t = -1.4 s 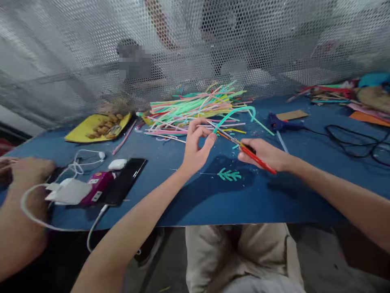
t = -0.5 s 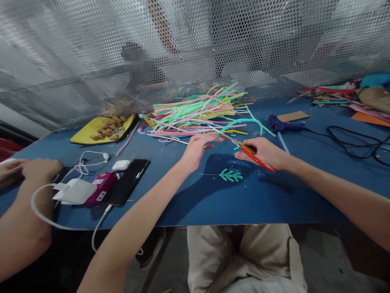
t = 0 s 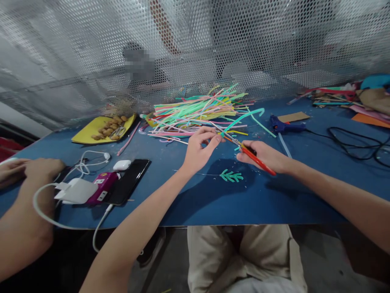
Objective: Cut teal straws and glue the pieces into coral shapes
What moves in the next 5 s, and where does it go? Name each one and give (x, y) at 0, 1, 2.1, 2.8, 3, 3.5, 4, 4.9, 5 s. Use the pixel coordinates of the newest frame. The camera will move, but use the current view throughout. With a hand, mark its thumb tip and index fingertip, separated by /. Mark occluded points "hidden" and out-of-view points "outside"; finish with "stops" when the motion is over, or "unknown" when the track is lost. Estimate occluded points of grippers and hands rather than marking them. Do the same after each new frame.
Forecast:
red and yellow scissors: (246, 150) (243, 155) (250, 138) (256, 136) stops
long teal pipe cleaner: (244, 116) (245, 119) (235, 143) stops
short teal piece: hidden hidden hidden (235, 148) (236, 145) (235, 147) (236, 147) (247, 163) (248, 162)
left hand: (223, 137)/(225, 143) (225, 141)/(223, 148) (225, 139)/(228, 144) (236, 153)/(231, 150) (234, 151)/(232, 144) (232, 151)/(234, 144) (233, 149)/(231, 149) (228, 178)/(225, 173) (229, 179)/(226, 175)
right hand: (236, 160)/(247, 158) (234, 168)/(245, 164) (250, 143)/(257, 137) (239, 146)/(238, 149) (240, 144)/(240, 147) (238, 146)/(241, 152) (236, 154)/(234, 149) (250, 162)/(251, 164) (250, 163)/(250, 163)

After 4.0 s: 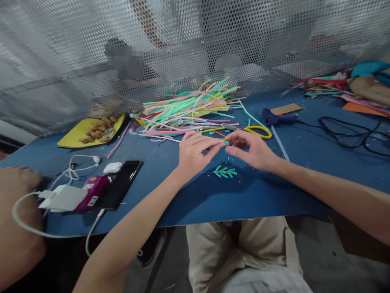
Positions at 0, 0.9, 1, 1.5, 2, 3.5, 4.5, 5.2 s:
teal coral sprig: (225, 172) (227, 173) (228, 174) (222, 145) (218, 137) (225, 134) (224, 153) (223, 159)
short teal piece: (226, 143) (240, 158) (240, 158) (239, 155) (245, 168) stops
left hand: (223, 146)/(222, 145) (221, 175)/(218, 170) (222, 176)/(219, 172) (220, 153)/(218, 148) (214, 142)/(210, 141) (221, 139)/(216, 141) (218, 155)/(217, 154) (219, 159)/(223, 156)
right hand: (227, 150)/(225, 145) (243, 157)/(244, 159) (243, 159)/(243, 158) (241, 157)/(243, 156) (240, 151)/(238, 154) (233, 136)/(235, 135) (246, 154)/(248, 155) (238, 161)/(238, 162)

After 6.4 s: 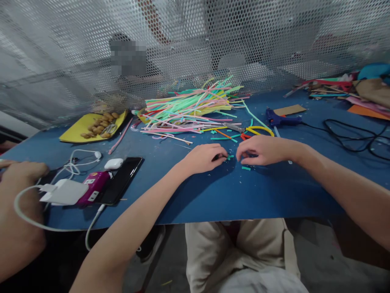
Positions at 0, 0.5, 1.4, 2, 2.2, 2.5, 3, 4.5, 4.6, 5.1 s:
short teal piece: (246, 168) hidden hidden (228, 164) (228, 164) hidden hidden hidden hidden hidden
left hand: (224, 159)/(226, 159) (223, 157)/(226, 157) (224, 170)/(225, 169) (225, 159)/(228, 160) (223, 158)/(225, 158) (223, 162)/(225, 160) (224, 162)/(225, 161) (218, 157)/(220, 157) (218, 157)/(220, 157) (215, 152)/(216, 153)
right hand: (243, 163)/(240, 163) (240, 165)/(243, 166) (235, 158)/(234, 157) (236, 155)/(233, 156) (236, 161)/(237, 160) (231, 170)/(232, 160) (229, 166)/(231, 158) (229, 163)/(226, 161) (229, 164)/(226, 161) (235, 161)/(237, 159)

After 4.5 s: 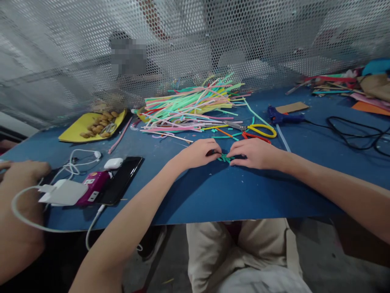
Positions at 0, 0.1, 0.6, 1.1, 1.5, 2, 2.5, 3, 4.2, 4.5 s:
left hand: (219, 156)/(221, 156) (219, 156)/(221, 156) (216, 150)/(217, 152) (199, 144)/(199, 145) (207, 149)/(207, 150) (205, 152)/(207, 151) (205, 150)/(208, 151) (208, 150)/(210, 152) (207, 151)/(208, 151) (205, 154)/(208, 152)
right hand: (231, 162)/(227, 160) (231, 163)/(227, 160) (237, 160)/(238, 157) (242, 155)/(242, 156) (240, 152)/(240, 153) (241, 152)/(240, 154) (241, 155)/(238, 157) (235, 151)/(229, 144) (239, 160)/(239, 156) (240, 159)/(238, 157)

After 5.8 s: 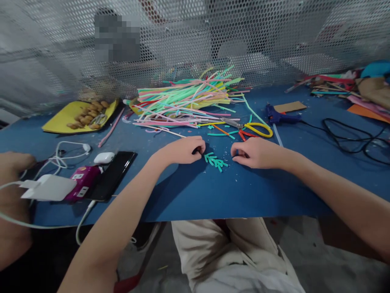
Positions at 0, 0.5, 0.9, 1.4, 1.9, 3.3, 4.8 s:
teal coral sprig: (215, 162) (215, 163) (214, 163) (213, 161) (214, 138) (224, 139) (233, 156)
short teal piece: hidden (225, 166) (224, 166) (226, 166) hidden (235, 156) hidden
left hand: (196, 154)/(201, 156) (198, 158)/(201, 157) (198, 158)/(200, 158) (198, 157)/(199, 157) (198, 138)/(198, 138) (210, 141)/(213, 137) (219, 157)/(222, 153)
right hand: (237, 160)/(236, 159) (231, 168)/(231, 165) (230, 168)/(229, 166) (234, 165)/(234, 166) (232, 156)/(232, 156) (237, 135)/(232, 122) (234, 150)/(227, 143)

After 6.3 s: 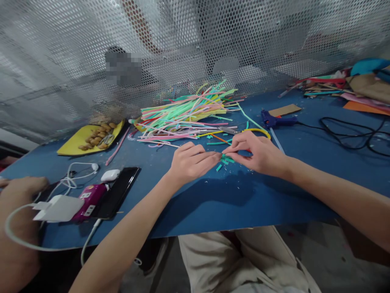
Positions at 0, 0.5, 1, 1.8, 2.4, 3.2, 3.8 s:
teal coral sprig: (226, 159) (227, 149) (221, 145) (217, 153) (217, 154) (219, 146) (221, 147)
left hand: (215, 161)/(219, 159) (211, 152)/(216, 147) (212, 148)/(210, 152) (224, 156)/(220, 157) (223, 156)/(221, 158) (218, 148)/(214, 150) (220, 149)/(217, 151)
right hand: (231, 155)/(232, 149) (239, 139)/(239, 130) (238, 138)/(231, 135) (229, 155)/(226, 156) (228, 153)/(225, 154) (222, 157)/(223, 145) (222, 151)/(224, 151)

